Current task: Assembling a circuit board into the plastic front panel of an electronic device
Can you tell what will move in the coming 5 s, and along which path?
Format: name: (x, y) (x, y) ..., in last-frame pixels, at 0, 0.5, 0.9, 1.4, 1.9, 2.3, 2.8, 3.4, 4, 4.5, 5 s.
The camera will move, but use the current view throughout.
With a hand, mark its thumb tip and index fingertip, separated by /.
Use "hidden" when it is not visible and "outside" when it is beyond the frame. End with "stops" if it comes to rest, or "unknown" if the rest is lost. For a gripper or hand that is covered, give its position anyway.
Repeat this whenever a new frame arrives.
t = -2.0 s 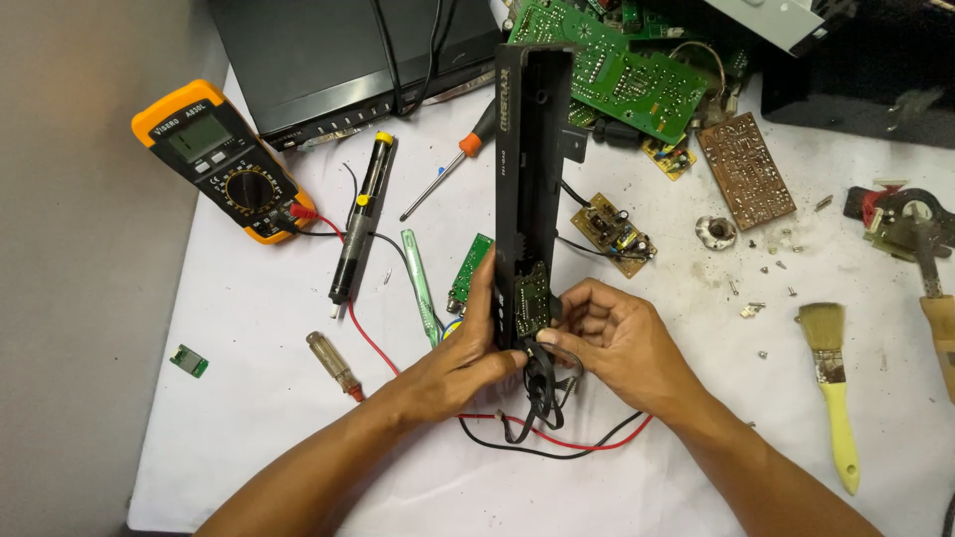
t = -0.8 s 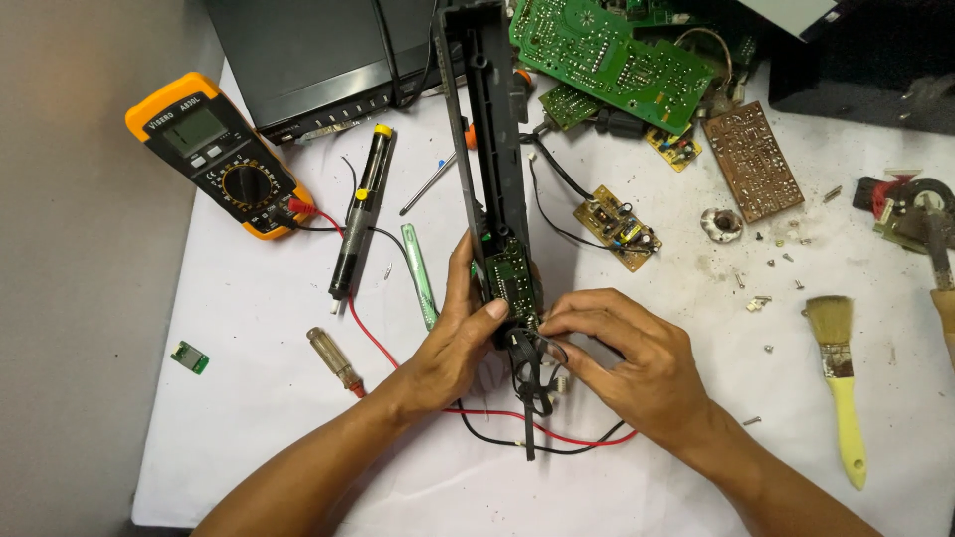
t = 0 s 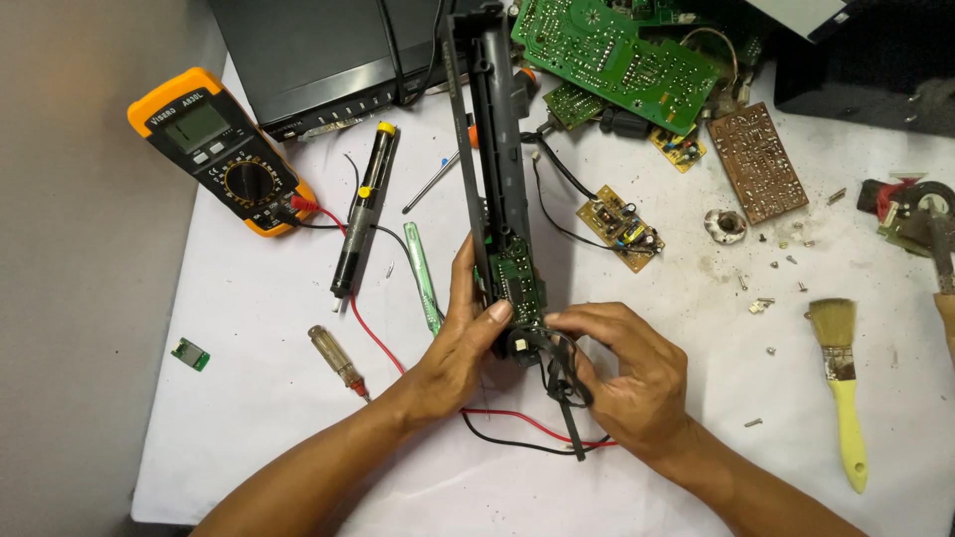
black plastic front panel: (495, 185) (501, 187) (539, 194) (539, 213) (477, 224) (468, 227) (478, 230) (487, 236) (493, 238) (480, 232) (481, 235)
small green circuit board with black ribbon cables: (518, 283) (535, 291) (551, 307) (598, 289) (586, 301) (591, 301) (602, 298) (600, 287) (597, 282) (602, 293) (609, 287)
left hand: (502, 302)/(486, 224) (529, 321)/(495, 223) (538, 337)/(513, 236) (549, 352)/(542, 240) (561, 372)/(543, 242) (561, 367)/(543, 248) (559, 356)/(544, 262) (560, 359)/(548, 275) (563, 356)/(547, 275) (554, 352)/(541, 274) (556, 345)/(540, 269)
right hand: (568, 341)/(556, 320) (571, 318)/(566, 313) (568, 328)/(566, 325) (598, 304)/(588, 298) (589, 326)/(564, 319) (590, 321)/(568, 314) (595, 315)/(588, 320) (601, 308)/(592, 299) (588, 314)/(591, 304) (595, 308)/(582, 311) (601, 303)/(586, 304)

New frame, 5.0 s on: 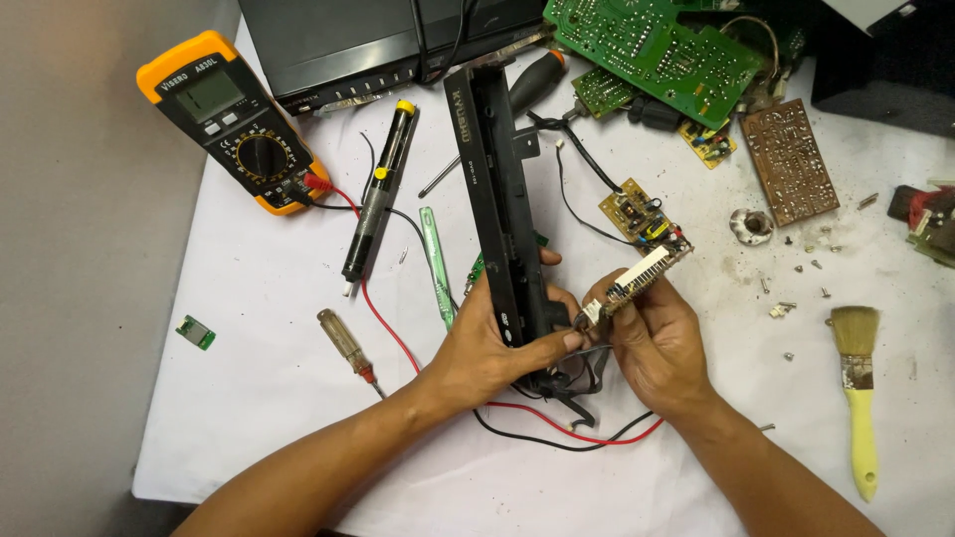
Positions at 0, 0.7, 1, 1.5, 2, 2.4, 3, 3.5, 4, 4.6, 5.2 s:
black plastic front panel: (503, 225) (511, 235) (503, 231) (476, 222) (470, 231) (477, 236) (497, 266) (488, 213) (504, 217) (529, 228) (536, 228)
small green circuit board with black ribbon cables: (631, 285) (604, 288) (615, 270) (604, 280) (610, 308) (611, 302) (614, 300) (568, 317) (549, 323) stops
left hand: (576, 343)/(562, 264) (567, 348)/(553, 270) (578, 341)/(556, 271) (566, 315)/(537, 260) (570, 324)/(549, 281) (573, 328)/(548, 282) (565, 319)/(555, 277) (478, 260)/(510, 246) (496, 273)/(530, 257) (521, 288)/(544, 257) (522, 284)/(550, 256)
right hand: (622, 301)/(606, 301) (595, 311)/(601, 301) (614, 293)/(609, 284) (569, 320)/(577, 292) (571, 335)/(563, 303) (577, 315)/(570, 295) (578, 316)/(585, 303) (586, 365)/(588, 360) (570, 366)/(581, 368) stops

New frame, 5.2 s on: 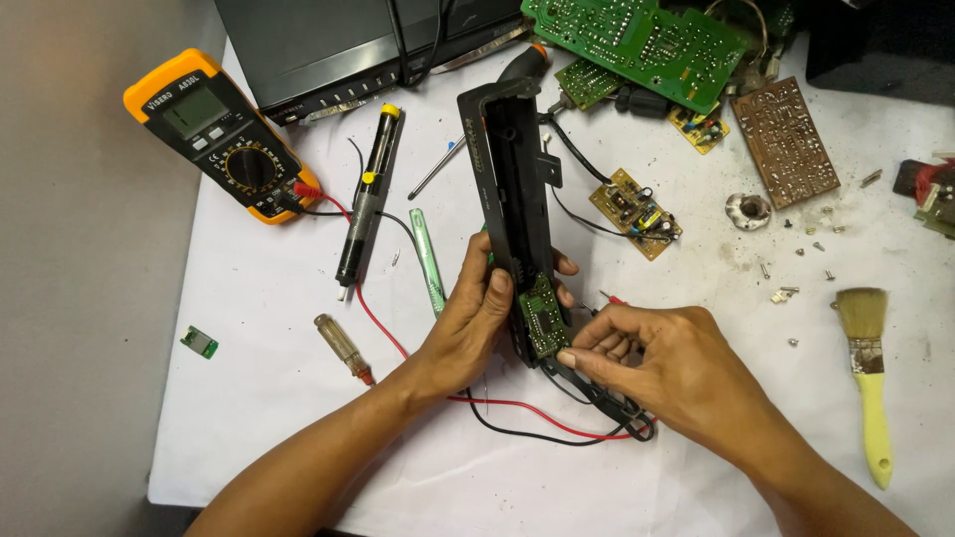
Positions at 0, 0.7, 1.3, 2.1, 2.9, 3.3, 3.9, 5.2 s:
black plastic front panel: (516, 221) (525, 228) (570, 208) (651, 229) (631, 227) (629, 229) (618, 227) (588, 241)
small green circuit board with black ribbon cables: (543, 318) (542, 310) (591, 308) (652, 328) (636, 323) (635, 322) (626, 318) (607, 320)
left hand: (503, 277)/(534, 248) (564, 331)/(546, 247) (624, 336)/(607, 250) (663, 326)/(654, 243) (646, 323)/(634, 248) (646, 316)/(642, 256) (640, 342)/(603, 238) (636, 325)/(609, 286)
right hand: (566, 360)/(581, 363) (566, 357)/(569, 354) (612, 362)/(625, 359) (654, 372)/(657, 368) (638, 364)/(647, 371) (639, 365)/(647, 369) (634, 365)/(644, 370) (634, 359)/(645, 353)

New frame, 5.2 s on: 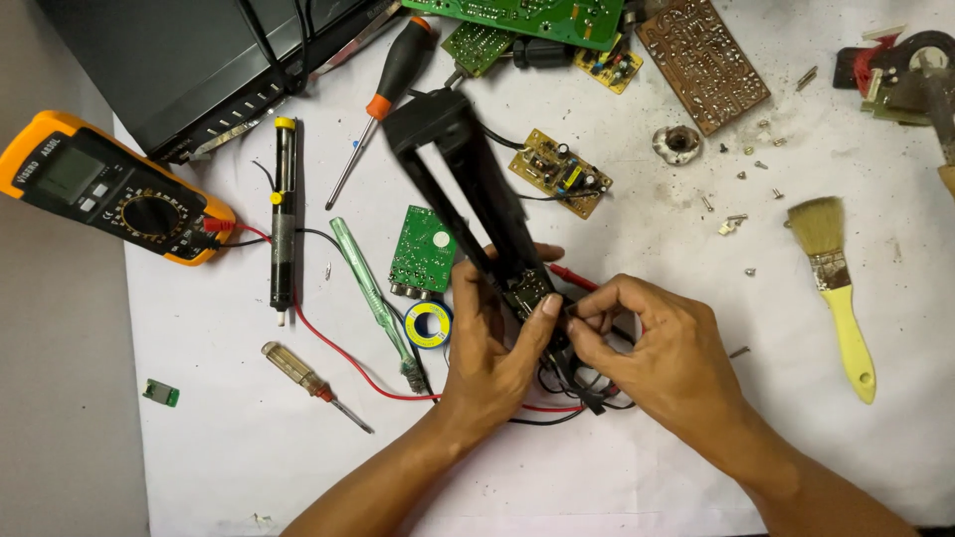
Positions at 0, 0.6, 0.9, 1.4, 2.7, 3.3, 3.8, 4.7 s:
black plastic front panel: (486, 224) (465, 218) (469, 219) (477, 217) (461, 226) (445, 204) (401, 258) (402, 261)
small green circuit board with black ribbon cables: (533, 298) (532, 298) (531, 296) (533, 298) (525, 313) (557, 293) (555, 340) (549, 340)
left hand: (552, 301)/(518, 266) (545, 306)/(499, 250) (542, 303)/(501, 244) (544, 304)/(506, 250) (516, 307)/(498, 244) (463, 274)/(465, 222) (489, 303)/(444, 264) (494, 293)/(448, 277)
right hand: (576, 329)/(586, 322) (581, 339)/(586, 331) (579, 336)/(587, 329) (577, 339)/(589, 337) (568, 346)/(586, 348) (588, 333)/(600, 328) (577, 368)/(585, 361) (576, 374)/(585, 367)

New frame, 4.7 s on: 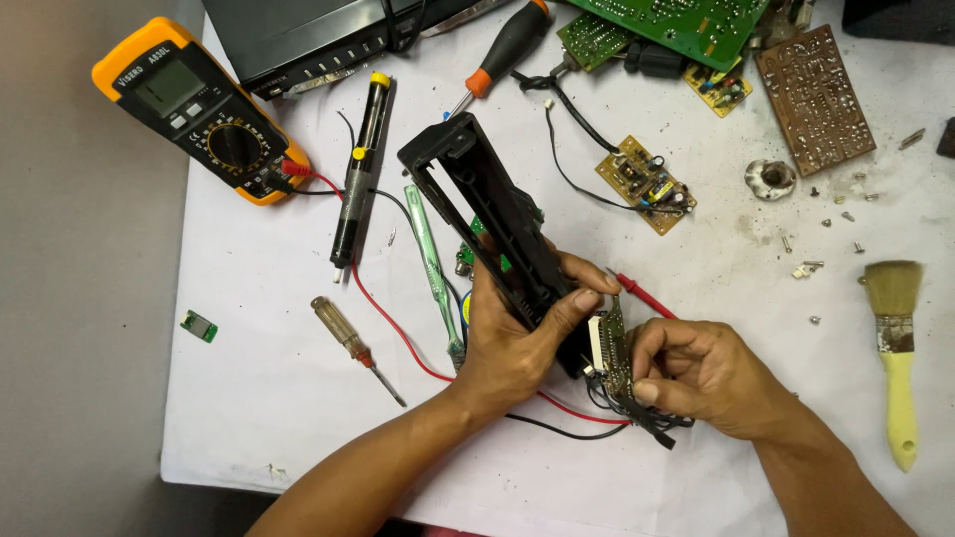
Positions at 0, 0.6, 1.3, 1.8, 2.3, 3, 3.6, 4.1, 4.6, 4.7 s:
black plastic front panel: (504, 242) (557, 244) (584, 245) (600, 255) (584, 251) (563, 241) (552, 244) (497, 275) (522, 213) (532, 209)
small green circuit board with black ribbon cables: (610, 349) (610, 353) (601, 349) (605, 352) (606, 349) (594, 350) (582, 354) (567, 357) (606, 289) (611, 289)
left hand: (594, 292)/(548, 267) (546, 259)/(575, 243) (570, 276)/(599, 253) (590, 292)/(616, 267) (619, 337)/(597, 232) (603, 310)/(585, 247) (596, 319)/(571, 257) (578, 340)/(556, 268) (634, 304)/(627, 272) (635, 320)/(619, 260)
right hand: (635, 388)/(643, 382) (645, 392)/(652, 390) (635, 388)/(645, 389) (636, 394)/(648, 394) (630, 390)/(641, 393) (621, 382)/(622, 380) (605, 383)/(614, 384) (605, 386)/(592, 352) (657, 328)/(671, 299) (664, 328)/(670, 305)

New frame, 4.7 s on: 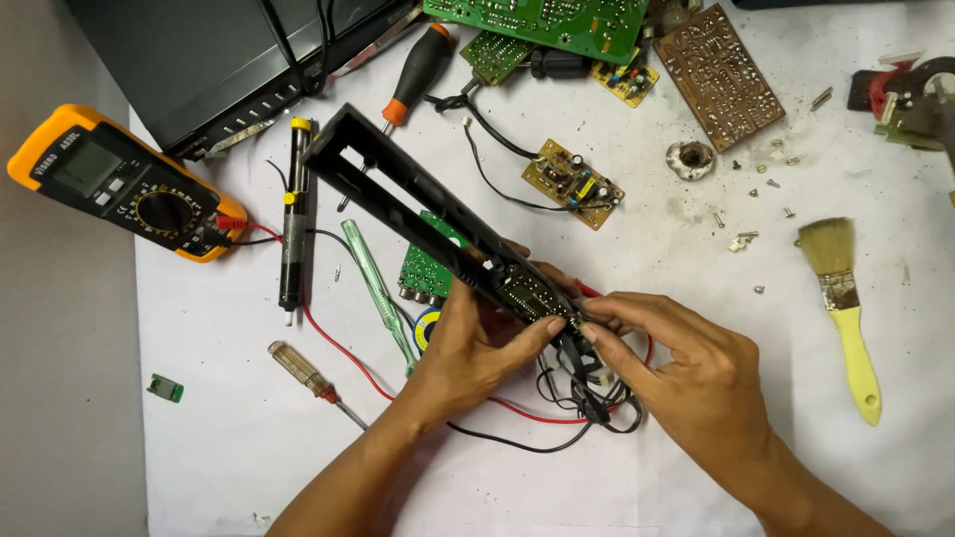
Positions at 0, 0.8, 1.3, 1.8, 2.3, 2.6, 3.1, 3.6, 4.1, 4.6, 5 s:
black plastic front panel: (445, 233) (405, 273) (407, 285) (430, 269) (475, 243) (477, 242) (473, 235) (462, 229) (497, 218) (564, 232) (582, 242)
small green circuit board with black ribbon cables: (534, 297) (509, 305) (514, 311) (534, 316) (551, 313) (552, 312) (549, 306) (544, 300) (544, 299) (562, 325) (569, 334)
left hand: (558, 325)/(539, 267) (549, 318)/(509, 270) (548, 322)/(552, 293) (556, 340)/(566, 297) (559, 349)/(537, 272) (560, 347)/(540, 274) (558, 340)/(539, 266) (553, 334)/(527, 263) (530, 321)/(496, 218) (547, 336)/(542, 239) (560, 342)/(555, 249)
right hand: (591, 327)/(591, 305) (585, 334)/(586, 318) (583, 327)/(587, 316) (582, 328)/(583, 319) (592, 314)/(588, 320) (595, 316)/(596, 325) (585, 316)/(605, 298) (589, 334)/(597, 309) (593, 340)/(587, 303) (588, 375)/(577, 275) (599, 377)/(573, 287)

